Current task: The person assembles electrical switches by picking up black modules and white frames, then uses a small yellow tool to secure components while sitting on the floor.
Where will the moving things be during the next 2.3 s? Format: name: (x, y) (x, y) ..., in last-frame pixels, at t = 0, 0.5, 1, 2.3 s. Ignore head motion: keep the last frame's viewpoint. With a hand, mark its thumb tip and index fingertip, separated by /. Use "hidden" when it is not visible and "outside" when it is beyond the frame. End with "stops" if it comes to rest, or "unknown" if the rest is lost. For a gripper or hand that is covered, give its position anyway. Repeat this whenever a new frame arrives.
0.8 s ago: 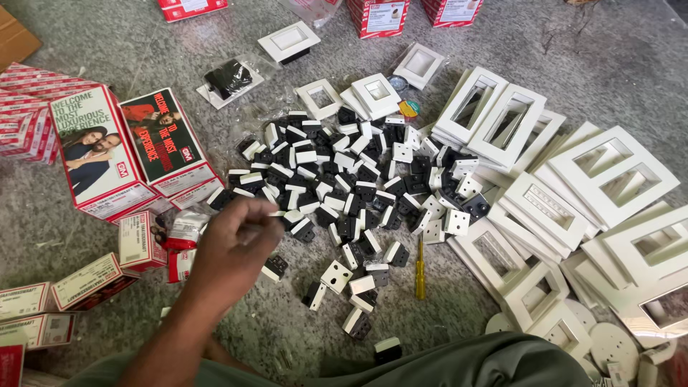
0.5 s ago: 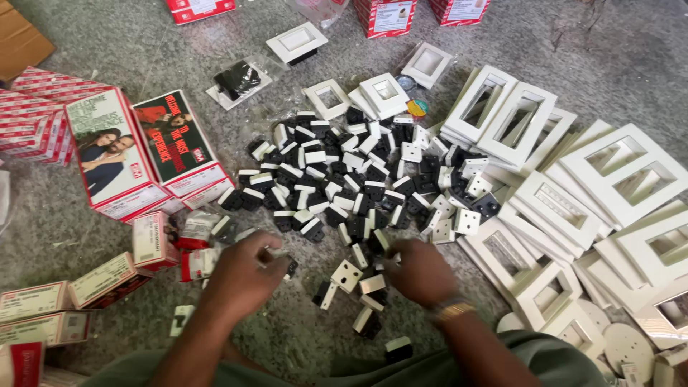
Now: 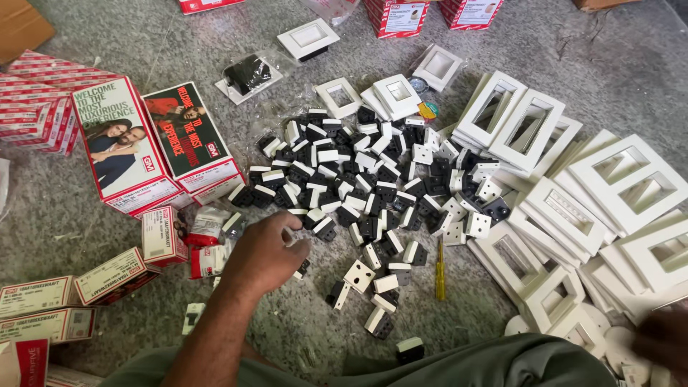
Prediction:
white square socket module: (359, 276) (359, 276) (359, 276) (386, 241)
black-backed white socket module: (301, 268) (295, 251) hidden (350, 251)
left hand: (308, 245)/(296, 228) (310, 259)/(298, 239) (314, 314)/(297, 241) (356, 273)/(345, 240)
right hand: (570, 331)/(581, 327) outside/(609, 363) (388, 337)/(406, 269) (392, 244)/(391, 243)

